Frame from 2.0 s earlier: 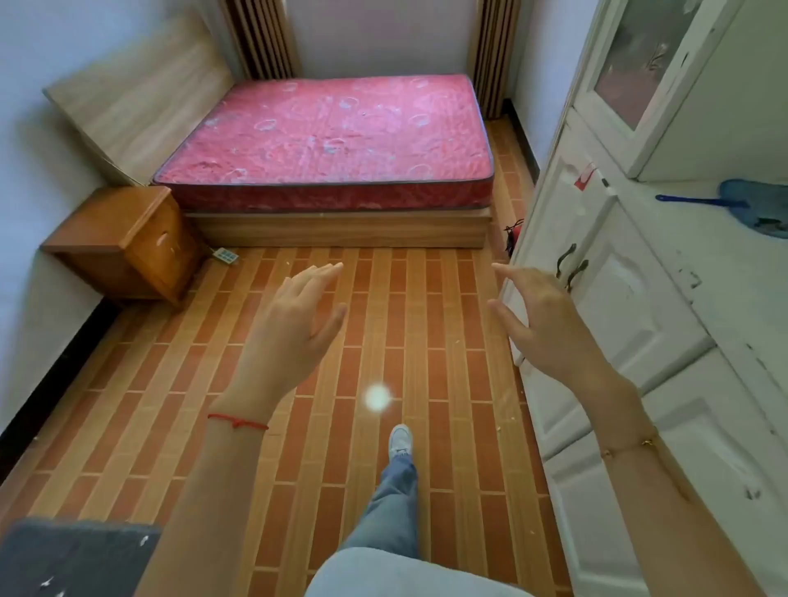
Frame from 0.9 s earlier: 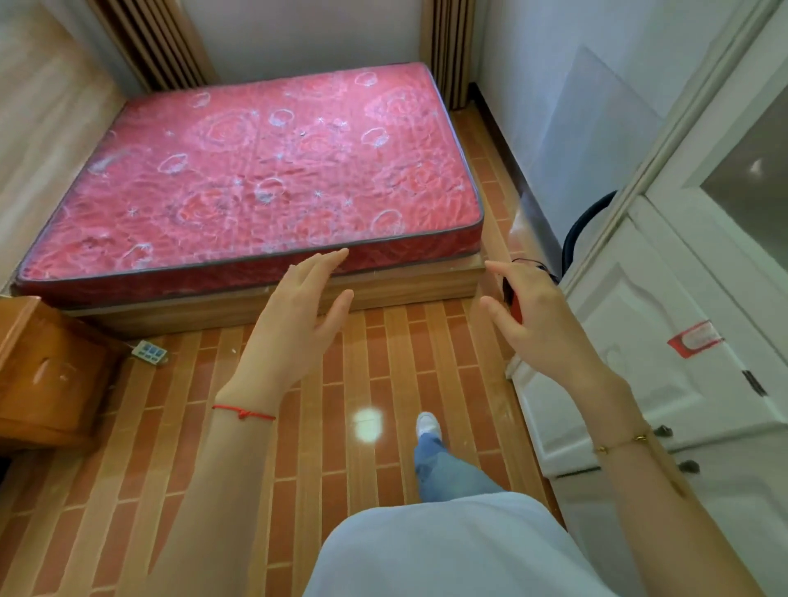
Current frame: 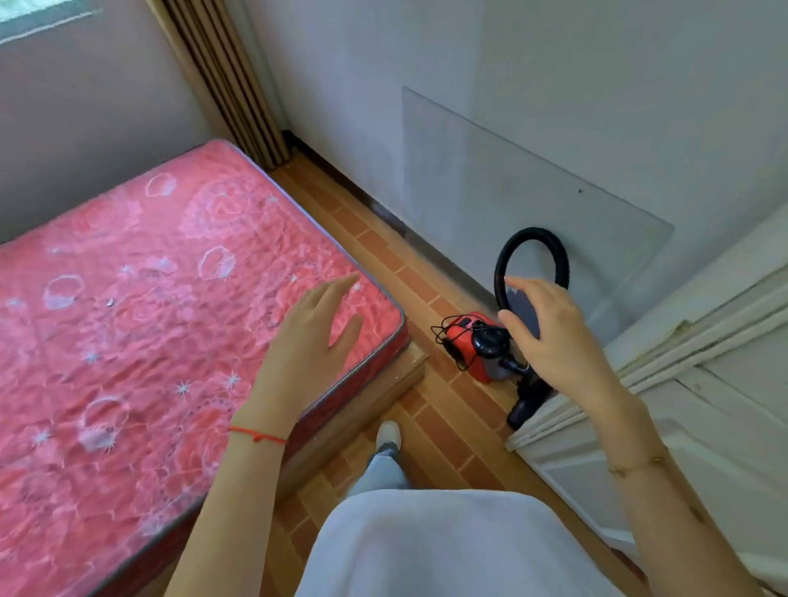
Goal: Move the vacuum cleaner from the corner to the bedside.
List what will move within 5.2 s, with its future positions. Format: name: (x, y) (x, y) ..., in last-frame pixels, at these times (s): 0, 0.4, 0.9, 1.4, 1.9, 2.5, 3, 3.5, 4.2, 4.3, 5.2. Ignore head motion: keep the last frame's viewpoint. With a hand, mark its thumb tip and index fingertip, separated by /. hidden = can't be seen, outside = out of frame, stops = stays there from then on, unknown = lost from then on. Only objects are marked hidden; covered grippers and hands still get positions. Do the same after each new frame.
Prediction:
red and black vacuum cleaner: (478, 345) (478, 345) (478, 345) (478, 345) (478, 345) (483, 340) (481, 339) (484, 311) (478, 292) (476, 293) (455, 303)
black vacuum hose with wand and nozzle: (548, 243) (548, 243) (548, 243) (548, 243) (548, 243) (548, 243) (533, 265) (573, 191) (612, 68) (609, 68) (588, 105)
left hand: (360, 315)/(359, 274) (374, 218)/(389, 187) (422, 206)/(440, 181) (486, 218)/(498, 206) (487, 302)/(492, 294) (486, 338)/(488, 328) (484, 333)/(485, 327) (487, 300)/(487, 294) (480, 272)/(478, 266) (477, 273)/(474, 268) (451, 287)/(447, 278)
right hand: (503, 311)/(506, 281) (503, 260)/(520, 239) (523, 252)/(544, 239) (550, 254)/(574, 243) (522, 315)/(561, 309) (507, 331)/(545, 315) (520, 325)/(536, 321) (541, 285)/(559, 283) (555, 239)/(580, 237) (554, 242)/(579, 238) (530, 239)/(552, 230)

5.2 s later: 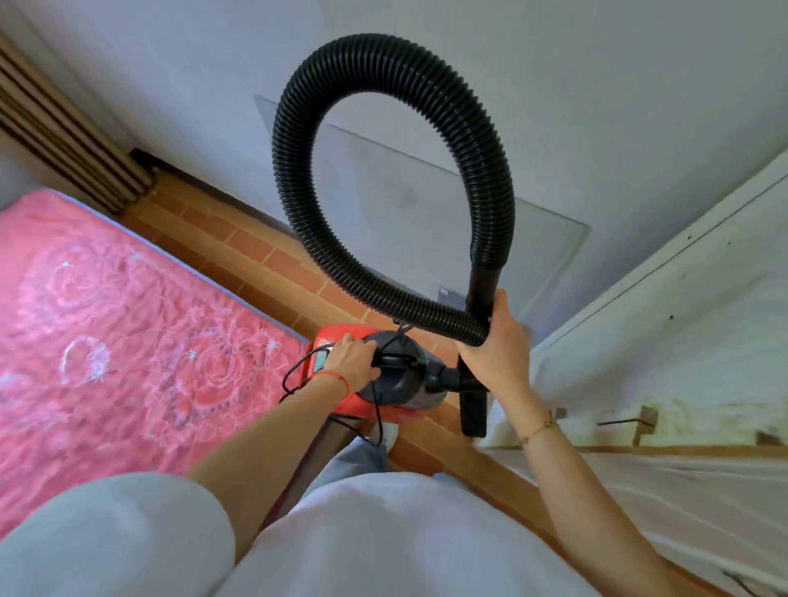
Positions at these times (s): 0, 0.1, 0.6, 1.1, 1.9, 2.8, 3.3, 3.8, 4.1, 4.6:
red and black vacuum cleaner: (384, 372) (383, 386) (353, 515) outside outside outside outside outside outside outside
black vacuum hose with wand and nozzle: (490, 252) (487, 276) (371, 455) outside hidden hidden outside outside outside outside
left hand: (374, 366)/(367, 352) (372, 383)/(364, 368) (342, 527)/(320, 510) outside outside outside outside outside outside outside
right hand: (450, 323)/(472, 308) (447, 333)/(465, 316) (386, 453)/(389, 429) outside outside outside outside outside outside outside

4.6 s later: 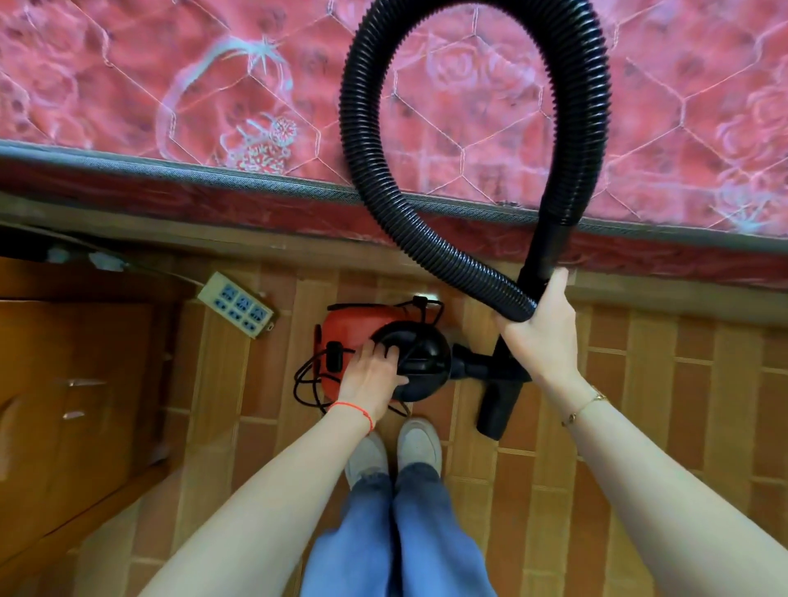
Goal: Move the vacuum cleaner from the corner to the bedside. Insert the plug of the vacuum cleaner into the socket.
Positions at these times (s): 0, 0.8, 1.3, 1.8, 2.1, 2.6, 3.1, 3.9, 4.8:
black vacuum hose with wand and nozzle: (563, 209) (581, 200) (575, 197) stops
black power plug with cord: (420, 302) (403, 306) (380, 315) (373, 295) (376, 284) (304, 265) (263, 279) (265, 312) (247, 316)
left hand: (406, 372)/(391, 342) (342, 365)/(344, 365) (307, 393)/(314, 391) (300, 397)/(308, 396) (297, 405)/(301, 403) (209, 413)/(223, 403) (202, 371)/(199, 356) (241, 340)/(220, 317) (223, 365)/(208, 326)
right hand: (496, 309)/(533, 290) (458, 346)/(567, 269) (370, 362)/(372, 365) (330, 366)/(339, 367) (312, 356)/(320, 359) (224, 338)/(235, 348) (230, 302)/(238, 301) (231, 316)/(239, 308) (212, 332)/(225, 308)

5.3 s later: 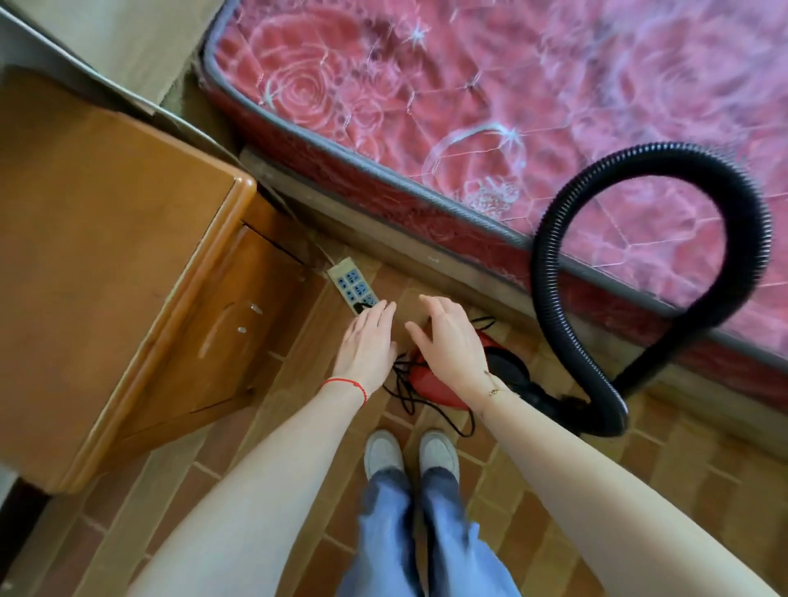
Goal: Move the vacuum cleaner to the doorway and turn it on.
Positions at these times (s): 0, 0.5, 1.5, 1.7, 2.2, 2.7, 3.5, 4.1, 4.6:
red and black vacuum cleaner: (462, 375) (462, 375) (466, 373) (466, 371) (502, 403) (586, 476) outside outside outside
black vacuum hose with wand and nozzle: (714, 308) (714, 308) (664, 311) (659, 312) (752, 379) outside outside hidden hidden
left hand: (394, 336)/(391, 295) (486, 376)/(494, 331) (501, 396)/(504, 371) (502, 395)/(506, 373) (547, 432)/(547, 415) (647, 537)/(647, 518) outside outside outside
right hand: (411, 320)/(423, 292) (580, 366)/(627, 340) (608, 377)/(651, 370) (615, 379)/(642, 375) (703, 450)/(724, 438) outside outside outside unknown

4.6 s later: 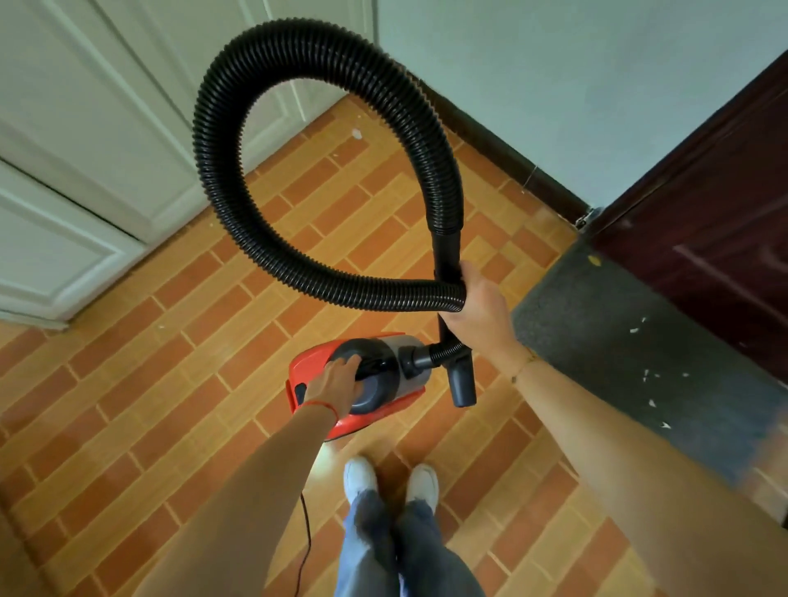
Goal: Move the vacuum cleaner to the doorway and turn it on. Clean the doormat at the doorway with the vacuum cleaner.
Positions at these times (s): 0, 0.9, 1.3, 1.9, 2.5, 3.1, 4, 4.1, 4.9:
red and black vacuum cleaner: (359, 379) (411, 284) (414, 293) (412, 292) (409, 301) stops
black vacuum hose with wand and nozzle: (446, 222) (492, 183) (489, 204) (489, 196) (476, 197) (466, 198) (461, 199) (465, 193) (497, 157)
left hand: (356, 380)/(356, 359) (410, 282)/(411, 275) (414, 290)/(416, 282) (411, 294)/(409, 281) (386, 320)/(376, 298) (381, 323)/(380, 295) (390, 291)/(390, 277) (392, 274)/(396, 262) (408, 164)/(393, 150)
right hand: (439, 299)/(442, 280) (478, 227)/(483, 215) (475, 241)/(480, 233) (459, 240)/(480, 223) (446, 251)/(471, 225) (446, 235)/(464, 225) (452, 227)/(458, 227) (455, 221)/(461, 219) (488, 174)/(496, 166)

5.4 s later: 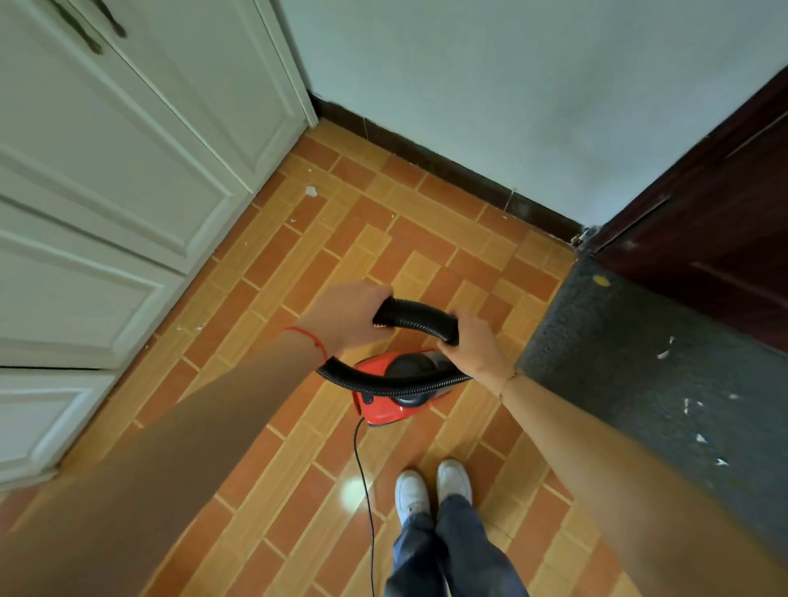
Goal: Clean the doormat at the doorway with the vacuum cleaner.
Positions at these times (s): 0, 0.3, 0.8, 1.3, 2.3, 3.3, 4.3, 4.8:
black vacuum hose with wand and nozzle: (431, 320) (435, 361) (445, 389) (491, 402) (662, 421) (659, 474) (643, 518) (672, 467)
left hand: (391, 322)/(384, 306) (420, 368)/(410, 353) (438, 403)/(423, 393) (487, 419)/(473, 404) (678, 437)/(658, 429) (672, 487)/(653, 486) (656, 538)/(636, 530) (694, 482)/(666, 475)
right hand: (440, 341)/(447, 323) (442, 371)/(442, 354) (455, 390)/(448, 377) (499, 402)/(490, 388) (664, 414)/(653, 405) (646, 466)/(651, 460) (644, 498)/(649, 493) (670, 452)/(663, 439)

